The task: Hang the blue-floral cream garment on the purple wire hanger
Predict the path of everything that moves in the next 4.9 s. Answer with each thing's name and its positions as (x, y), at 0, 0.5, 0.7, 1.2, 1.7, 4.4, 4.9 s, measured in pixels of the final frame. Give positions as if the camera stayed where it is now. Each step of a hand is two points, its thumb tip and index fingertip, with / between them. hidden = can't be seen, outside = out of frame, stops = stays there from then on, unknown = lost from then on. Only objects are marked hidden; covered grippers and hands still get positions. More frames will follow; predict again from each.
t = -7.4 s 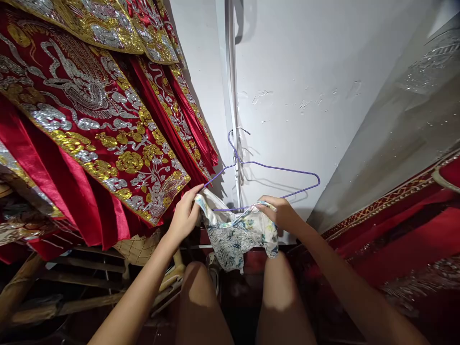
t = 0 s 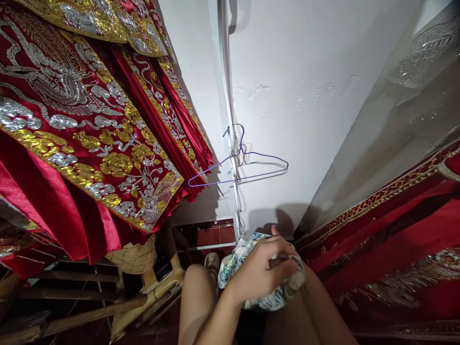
blue-floral cream garment: (255, 268) (266, 278) (257, 262) (236, 234) (241, 236) (200, 262) (214, 237)
left hand: (296, 260)/(295, 263) (256, 268)/(252, 265) (226, 262)/(217, 272) (195, 240)/(196, 245) (193, 232)/(195, 234) unknown

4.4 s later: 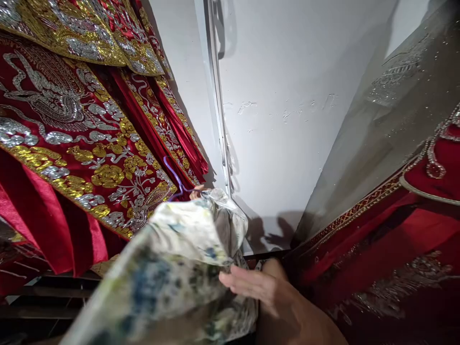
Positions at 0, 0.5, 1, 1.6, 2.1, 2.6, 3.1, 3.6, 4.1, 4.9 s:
blue-floral cream garment: (183, 273) (203, 248) (212, 235) (215, 236) (236, 221) (229, 223) (221, 226) (244, 219) (244, 273) (232, 272)
right hand: (275, 295)/(232, 266) (284, 281)/(249, 275) (239, 267)/(238, 268) (238, 263)/(243, 278) (235, 250)/(239, 263) (227, 191)/(227, 198) (229, 205)/(233, 213) (238, 242)/(242, 251) (246, 231)/(240, 237) (254, 232)/(262, 232)

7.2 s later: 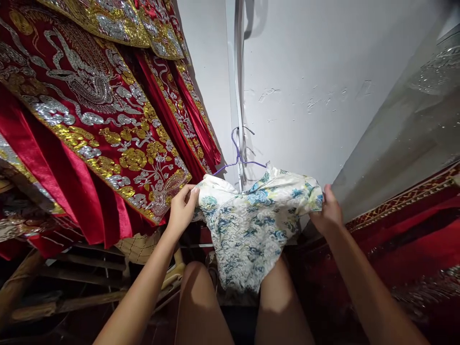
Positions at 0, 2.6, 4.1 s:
blue-floral cream garment: (250, 218) (233, 221) (236, 214)
left hand: (199, 188)/(201, 191) (237, 255)/(230, 241) (239, 234)/(244, 225)
right hand: (315, 180)/(304, 181) (256, 253)/(263, 271) (262, 187)/(262, 193)

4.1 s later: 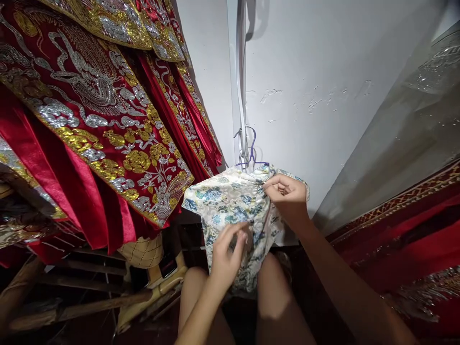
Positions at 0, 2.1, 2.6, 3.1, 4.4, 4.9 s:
blue-floral cream garment: (241, 216) (269, 257) (262, 274) (245, 245) (262, 230) (277, 230)
purple wire hanger: (248, 179) (248, 179) (248, 179) (248, 179) (257, 183) (262, 185)
left hand: (245, 236)/(249, 226) (268, 249)/(280, 240) (246, 275)/(236, 279) (193, 232)/(195, 227) (205, 180)/(207, 175) (232, 174)/(233, 168)

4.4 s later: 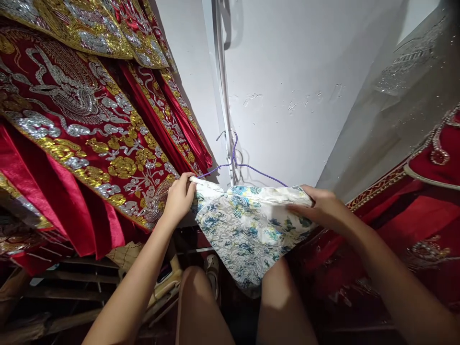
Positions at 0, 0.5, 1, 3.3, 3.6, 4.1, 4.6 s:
blue-floral cream garment: (248, 228) (261, 227) (243, 224) (226, 231) (226, 227) (236, 214) (234, 212)
purple wire hanger: (241, 184) (245, 185) (238, 180) (230, 181) stops
left hand: (193, 183)/(195, 178) (217, 177)/(219, 171) (188, 187)/(190, 188) unknown

